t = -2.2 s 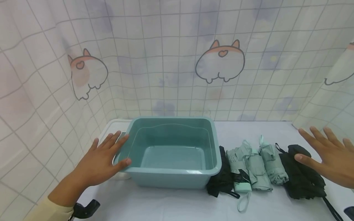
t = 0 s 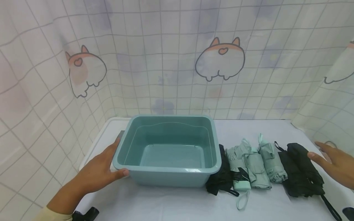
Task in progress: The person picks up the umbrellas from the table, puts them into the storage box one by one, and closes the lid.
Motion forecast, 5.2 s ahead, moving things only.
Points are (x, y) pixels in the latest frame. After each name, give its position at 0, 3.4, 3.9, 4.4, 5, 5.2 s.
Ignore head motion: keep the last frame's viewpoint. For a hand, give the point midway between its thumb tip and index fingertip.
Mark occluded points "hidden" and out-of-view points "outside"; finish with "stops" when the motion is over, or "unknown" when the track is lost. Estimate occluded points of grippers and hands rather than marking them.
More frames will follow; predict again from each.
black folded umbrella with wrist strap: (306, 165) (307, 165) (309, 163) (310, 161) (309, 158) (308, 156)
right hand: (308, 146) (302, 163) unknown

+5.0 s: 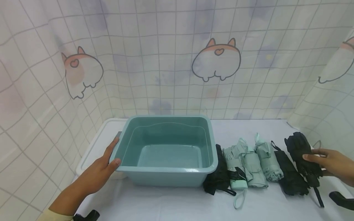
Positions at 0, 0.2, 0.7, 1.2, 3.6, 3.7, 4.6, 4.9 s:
black folded umbrella with wrist strap: (304, 157) (303, 154) (300, 150) (295, 146) (276, 136) (274, 136) (265, 133) (261, 132)
right hand: (302, 153) (303, 150) (300, 146) (297, 142) (273, 133) (272, 133) (264, 131) (261, 130)

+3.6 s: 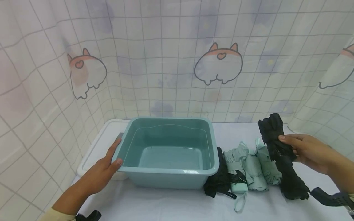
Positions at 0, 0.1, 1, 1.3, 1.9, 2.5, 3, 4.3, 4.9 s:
black folded umbrella with wrist strap: (277, 140) (275, 140) (265, 137) (262, 136) (254, 135) (247, 135) (241, 134) (224, 132) (218, 133)
right hand: (274, 137) (273, 137) (265, 134) (262, 133) (253, 133) (246, 132) (240, 130) (223, 129) (218, 130)

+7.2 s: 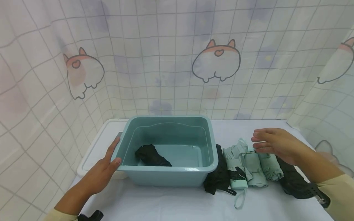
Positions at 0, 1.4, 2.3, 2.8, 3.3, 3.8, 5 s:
right hand: (250, 132) (281, 143) (285, 153) (286, 161) (282, 163) stops

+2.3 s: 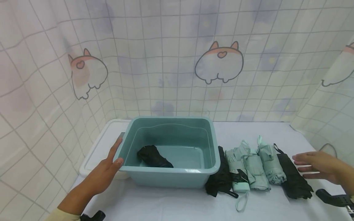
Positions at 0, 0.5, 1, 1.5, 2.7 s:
right hand: (288, 156) (289, 164) (285, 166) stops

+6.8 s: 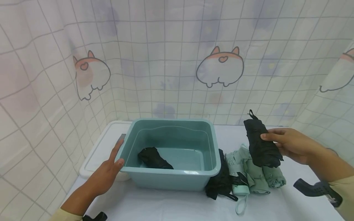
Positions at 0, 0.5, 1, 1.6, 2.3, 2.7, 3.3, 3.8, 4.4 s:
black folded umbrella with small loop: (262, 143) (256, 142) (251, 141) (244, 141) (237, 141) (233, 141) (227, 140) (221, 141) (217, 141)
right hand: (259, 133) (255, 132) (249, 131) (242, 130) (233, 131) (230, 130) (224, 130) (220, 130) (216, 130)

